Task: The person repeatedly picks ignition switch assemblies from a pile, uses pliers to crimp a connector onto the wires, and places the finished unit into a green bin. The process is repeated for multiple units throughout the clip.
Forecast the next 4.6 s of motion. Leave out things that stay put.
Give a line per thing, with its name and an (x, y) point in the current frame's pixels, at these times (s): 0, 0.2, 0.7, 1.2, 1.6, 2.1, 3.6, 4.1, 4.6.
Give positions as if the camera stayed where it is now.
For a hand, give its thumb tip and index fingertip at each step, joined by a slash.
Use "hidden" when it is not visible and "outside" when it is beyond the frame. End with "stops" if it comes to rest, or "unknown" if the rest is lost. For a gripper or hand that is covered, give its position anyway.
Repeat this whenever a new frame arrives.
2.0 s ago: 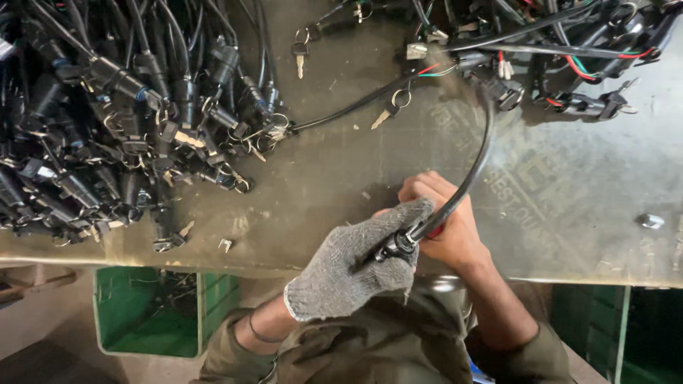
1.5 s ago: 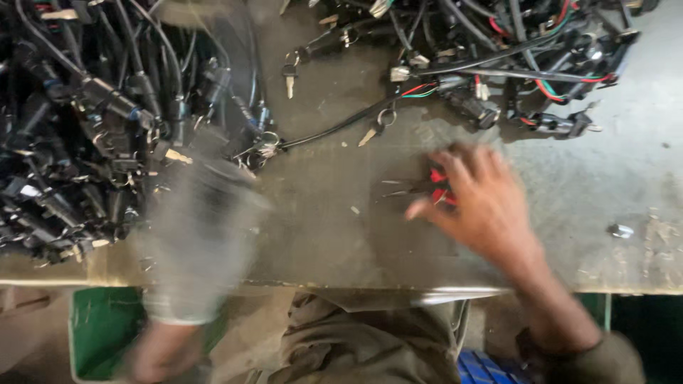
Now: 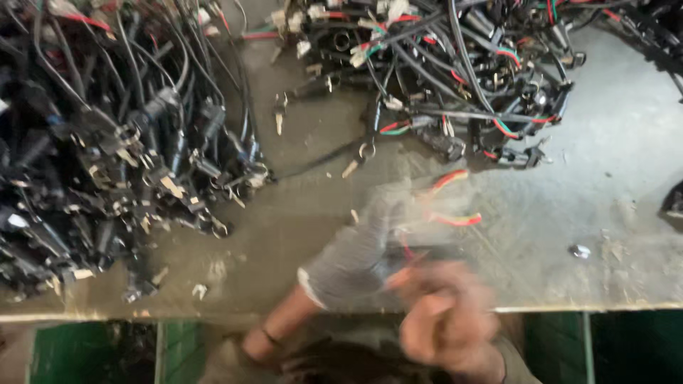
red and yellow pliers: (438, 205) (438, 205) (438, 205) (438, 205) (438, 205) (438, 205) (438, 205) (438, 205) (463, 220)
black ignition switch with cable: (411, 259) (351, 238) (407, 269) (364, 202) (375, 235) (373, 243) (390, 259) (381, 212) (385, 239)
left hand: (391, 244)/(385, 220) (300, 192)/(333, 196) (451, 331)/(453, 307) (361, 219)/(379, 213) (377, 246)/(370, 223) (384, 256)/(362, 229) (394, 287)/(408, 260) (385, 231)/(377, 193) (374, 253)/(387, 233)
right hand: (414, 286)/(404, 273) (375, 264)/(376, 254) (545, 264)/(499, 269) (420, 203)/(421, 191) (399, 239)/(394, 215) (386, 252)/(396, 227) (403, 285)/(372, 253) (395, 230)/(403, 203) (430, 224)/(431, 206)

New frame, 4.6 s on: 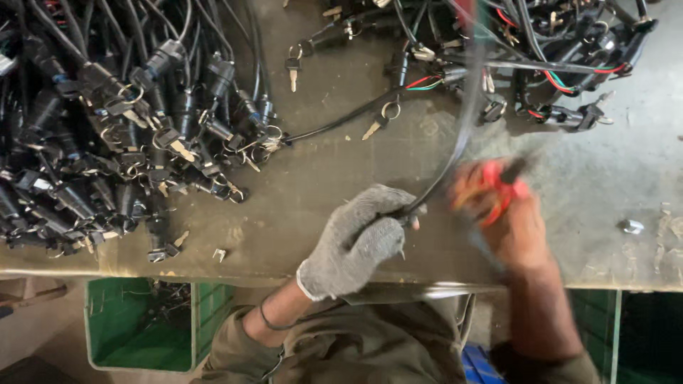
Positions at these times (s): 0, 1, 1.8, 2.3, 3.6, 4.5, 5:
red and yellow pliers: (496, 190) (426, 217) (429, 224) (454, 173) stops
black ignition switch with cable: (406, 211) (400, 214) (404, 223) (231, 120) hidden hidden hidden
black ignition switch with cable: (571, 67) (571, 67) (571, 67) (555, 57) (379, 203) (397, 200) (394, 206)
left hand: (393, 226)/(409, 204) (402, 230)/(391, 179) (397, 260)/(407, 205) (305, 166)/(267, 108) (373, 212)/(388, 186) (385, 205)/(410, 190) (390, 223)/(379, 195)
right hand: (458, 193)/(460, 173) (422, 222)/(430, 202) (412, 220)/(416, 200) (553, 66)/(569, 52) (396, 230)/(395, 214) (431, 196)/(427, 151) (422, 222)/(427, 191)

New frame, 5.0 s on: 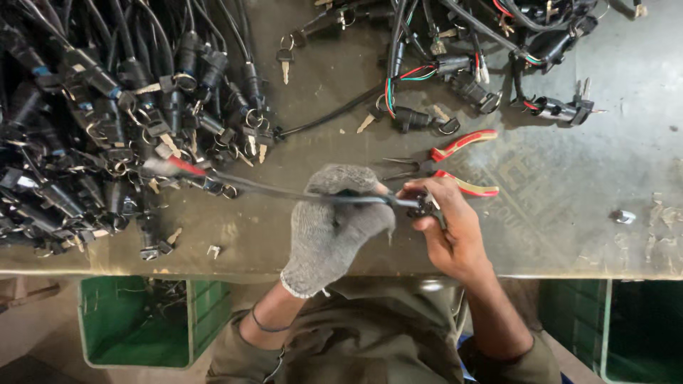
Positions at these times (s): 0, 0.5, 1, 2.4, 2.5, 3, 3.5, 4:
red and yellow pliers: (444, 164) (444, 164) (444, 164) (508, 197) (454, 217) (436, 210) (425, 216) (421, 214)
black ignition switch with cable: (390, 201) (412, 208) (439, 193) (418, 212) (424, 210) (433, 223) (415, 204) (418, 200)
left hand: (386, 218)/(374, 189) (417, 229)/(407, 200) (427, 222)/(436, 187) (395, 227)/(409, 209) (393, 224)/(412, 196) (407, 261)/(409, 182) (395, 229)/(390, 183) (403, 238)/(398, 186)
right hand: (418, 216)/(422, 184) (417, 226)/(417, 195) (430, 215)/(415, 214) (445, 203)/(450, 177) (425, 214)/(430, 188) (417, 215)/(431, 194) (424, 220)/(430, 202) (404, 215)/(418, 196)

